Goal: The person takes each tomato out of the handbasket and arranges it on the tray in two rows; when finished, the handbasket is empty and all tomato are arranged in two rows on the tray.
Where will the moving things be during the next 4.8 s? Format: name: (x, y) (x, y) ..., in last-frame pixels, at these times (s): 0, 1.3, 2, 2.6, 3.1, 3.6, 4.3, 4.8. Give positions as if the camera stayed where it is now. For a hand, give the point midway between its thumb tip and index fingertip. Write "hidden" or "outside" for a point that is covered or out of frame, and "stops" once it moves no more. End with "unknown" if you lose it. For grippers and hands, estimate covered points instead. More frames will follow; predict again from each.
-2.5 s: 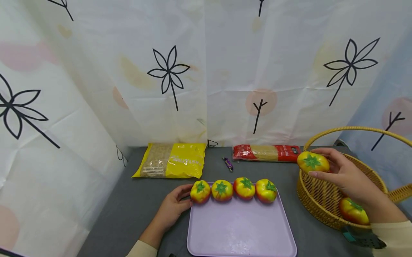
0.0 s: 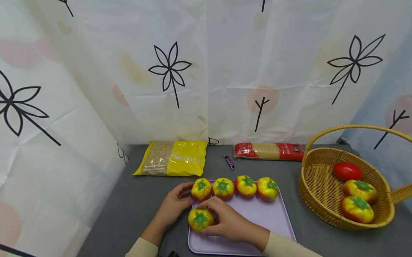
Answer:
yellow-red tomato: (357, 210) (357, 210) (357, 210) (357, 210) (357, 210) (357, 210) (357, 210) (341, 206)
right hand: (198, 221) (217, 204) (245, 184) (278, 175) (319, 169) (344, 168) (350, 178) (328, 199)

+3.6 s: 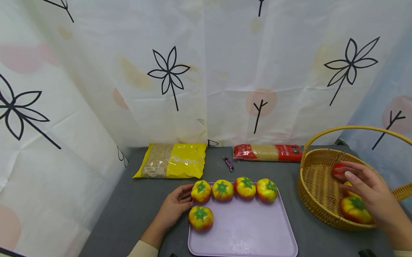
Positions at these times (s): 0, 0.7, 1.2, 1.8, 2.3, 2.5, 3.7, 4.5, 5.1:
yellow-red tomato: (356, 210) (356, 210) (339, 206) (336, 195) (319, 187) (313, 185) (254, 202) (233, 214) (228, 215)
right hand: (342, 168) (348, 178) (328, 200) (328, 189) (316, 184) (310, 182) (253, 201) (232, 215) (226, 217)

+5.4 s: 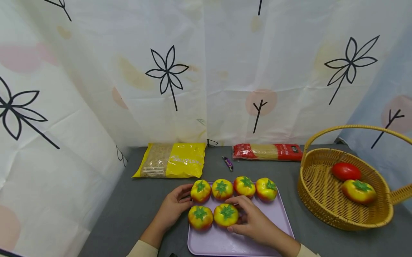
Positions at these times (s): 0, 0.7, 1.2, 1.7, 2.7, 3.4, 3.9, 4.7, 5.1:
yellow-red tomato: (359, 191) (359, 191) (359, 191) (359, 191) (359, 191) (358, 191) (350, 189) (338, 187) (339, 171)
right hand: (226, 216) (238, 202) (269, 179) (307, 162) (360, 152) (364, 160) (356, 164) (331, 175) (335, 165)

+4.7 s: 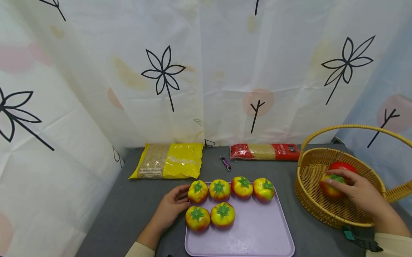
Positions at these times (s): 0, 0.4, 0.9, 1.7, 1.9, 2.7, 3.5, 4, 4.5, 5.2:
yellow-red tomato: (334, 186) (335, 170) (319, 164) (276, 180) (268, 185) (248, 207) (246, 211) stops
right hand: (328, 175) (332, 165) (320, 162) (275, 180) (267, 184) (246, 207) (243, 213) (246, 205) (256, 190) (301, 162)

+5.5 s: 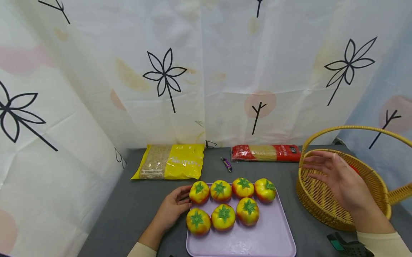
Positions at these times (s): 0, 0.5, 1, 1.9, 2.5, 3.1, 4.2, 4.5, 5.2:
yellow-red tomato: (350, 171) (350, 171) (350, 171) (342, 174) (334, 170) (334, 161) (316, 172) (307, 178) (284, 195)
right hand: (321, 156) (337, 146) (344, 139) (333, 160) (333, 164) (335, 154) (313, 168) (305, 175) (282, 193)

